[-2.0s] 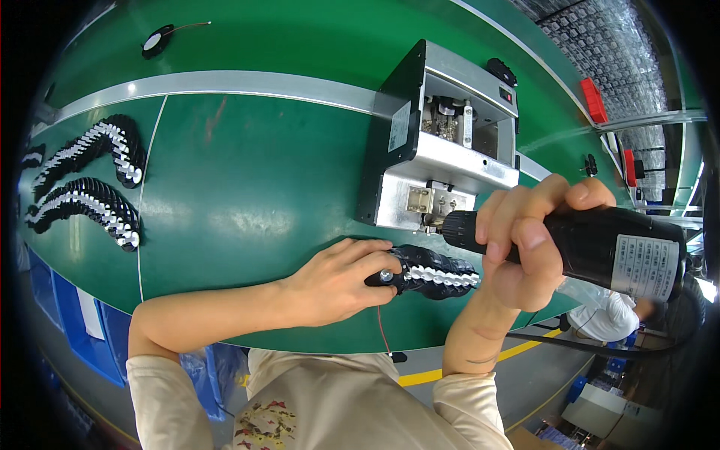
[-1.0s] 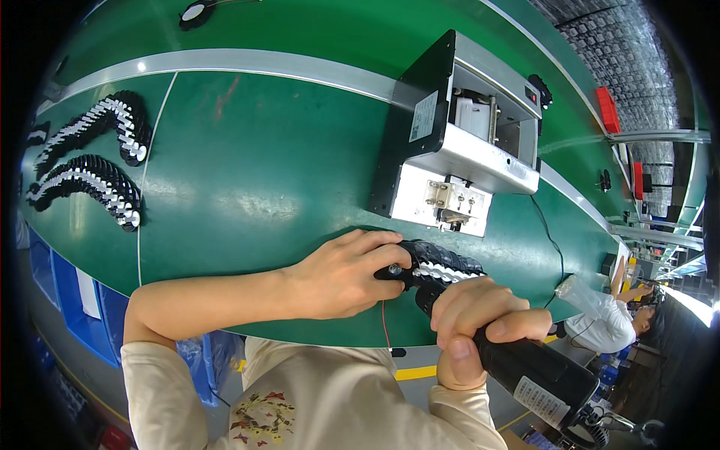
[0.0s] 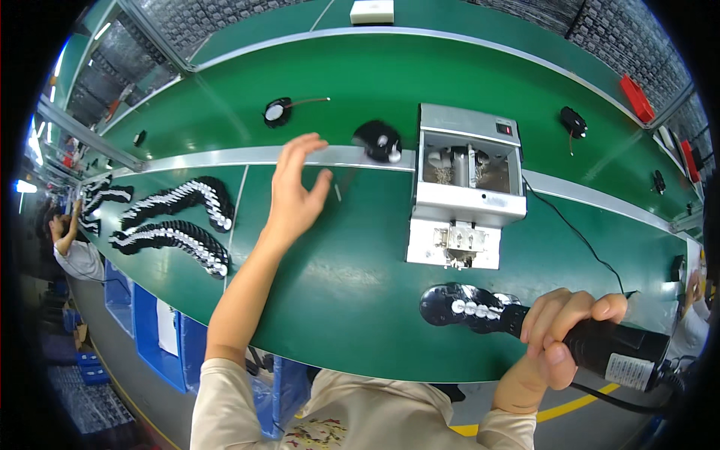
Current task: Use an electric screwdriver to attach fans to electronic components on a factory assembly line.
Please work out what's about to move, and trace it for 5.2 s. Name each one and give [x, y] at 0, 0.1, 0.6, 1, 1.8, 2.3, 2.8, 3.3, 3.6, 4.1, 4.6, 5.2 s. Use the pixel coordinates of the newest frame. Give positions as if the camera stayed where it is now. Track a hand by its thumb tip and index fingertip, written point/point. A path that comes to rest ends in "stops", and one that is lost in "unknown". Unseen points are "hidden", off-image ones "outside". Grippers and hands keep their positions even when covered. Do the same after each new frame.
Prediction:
black electric screwdriver: [591, 343] [586, 340] [597, 339] [592, 339] [583, 336] [579, 297] [538, 246] [499, 301] [485, 306] [543, 276] [524, 258] [482, 346]
black fan with red wire: [378, 142] [553, 142] stops
black fan with red wire: [278, 111] [278, 111] [273, 152] [377, 294] [436, 301] [436, 302] [416, 302] stops
left hand: [322, 175]/[321, 145] [300, 141]/[286, 114] [272, 166]/[271, 120] [352, 314]/[384, 282] [425, 331]/[442, 323] [430, 329]/[440, 324] [418, 329]/[425, 324] stops
right hand: [546, 350]/[601, 303] [538, 350]/[589, 304] [548, 379]/[600, 290] [581, 410]/[602, 292] [578, 408]/[592, 299] [590, 361]/[603, 233] [521, 264]/[531, 196] [486, 329]/[506, 270] [445, 327]/[480, 280] [558, 303]/[590, 208] [517, 273]/[540, 208] [450, 365]/[487, 329]

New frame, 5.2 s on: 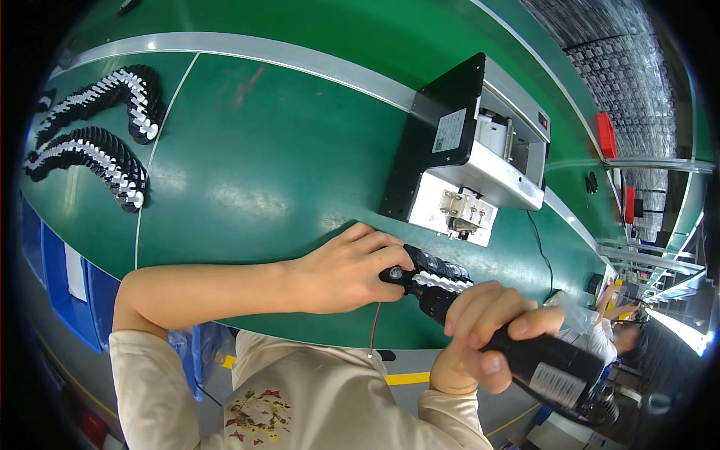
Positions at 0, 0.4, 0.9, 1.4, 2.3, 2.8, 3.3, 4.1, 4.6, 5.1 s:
black electric screwdriver: [518, 343] [507, 356] [578, 327] [581, 317] [570, 316] [574, 317] [570, 317] [573, 330] stops
black fan with red wire: [394, 271] [394, 272] [395, 269] [387, 260] [357, 246] [363, 95] [516, 74] stops
black fan with red wire: [129, 4] [129, 4] [129, 4] [129, 4] [129, 4] [129, 4] outside [317, 103] [351, 164] [412, 272]
left hand: [377, 297]/[393, 294] [375, 301]/[391, 295] [371, 297]/[387, 293] [303, 274]/[348, 257] [302, 262]/[352, 221] [303, 118]/[343, 56] [180, 19]/[166, 18] [254, 169]/[251, 163] [295, 192]/[302, 173] [377, 292]/[400, 289]
right hand: [480, 360]/[522, 326] [449, 355]/[489, 334] [578, 345]/[618, 298] [566, 329]/[602, 284] [556, 329]/[591, 287] [552, 326]/[584, 288] [544, 326]/[569, 290] [543, 345]/[566, 304] [541, 338]/[571, 299] [533, 347]/[574, 305]

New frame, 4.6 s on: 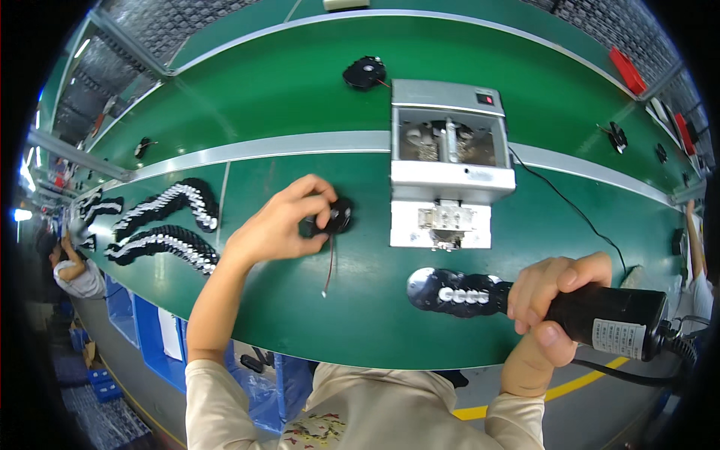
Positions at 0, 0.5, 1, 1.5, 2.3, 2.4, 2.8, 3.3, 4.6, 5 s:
black electric screwdriver: [585, 314] [583, 313] [582, 315] [573, 270] [519, 252] [513, 287] [483, 292] [477, 314] [499, 318] [477, 335]
black fan with red wire: [331, 215] [414, 288] [424, 286] [418, 286] [403, 286] [401, 287] [400, 287] [399, 288] stops
left hand: [318, 245]/[315, 230] [404, 313]/[421, 308] [405, 314]/[428, 308] [416, 316]/[424, 310] stops
right hand: [534, 331]/[570, 274] [525, 343]/[568, 281] [526, 345]/[568, 285] [544, 290]/[590, 194] [491, 273]/[530, 206] [481, 310]/[536, 248] [440, 307]/[490, 268] [434, 326]/[459, 285] [462, 330]/[519, 283] [436, 347]/[474, 317]

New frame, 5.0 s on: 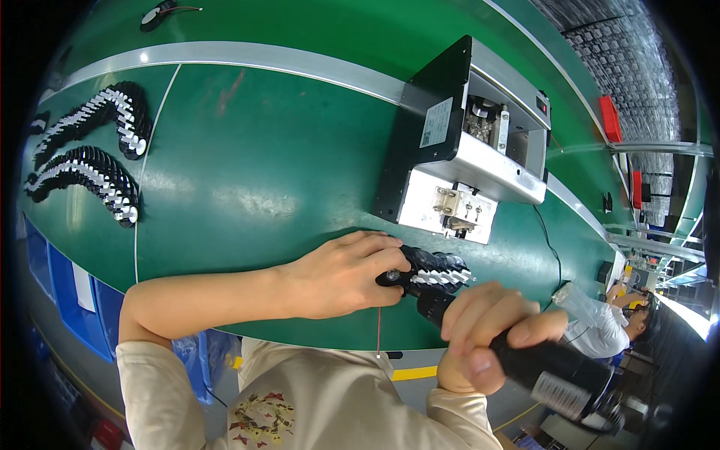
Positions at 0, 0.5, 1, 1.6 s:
black electric screwdriver: [520, 352] [510, 371] [584, 335] [576, 336]
black fan with red wire: [391, 273] [394, 275] [382, 307] outside
black fan with red wire: [158, 15] [158, 15] [158, 15] [204, 6]
left hand: [380, 299]/[392, 294] [372, 303]/[392, 295] [321, 296]/[354, 289] [205, 22]/outside
right hand: [465, 358]/[520, 335] [443, 357]/[486, 344] [574, 343]/[622, 307] [542, 340]/[581, 310]

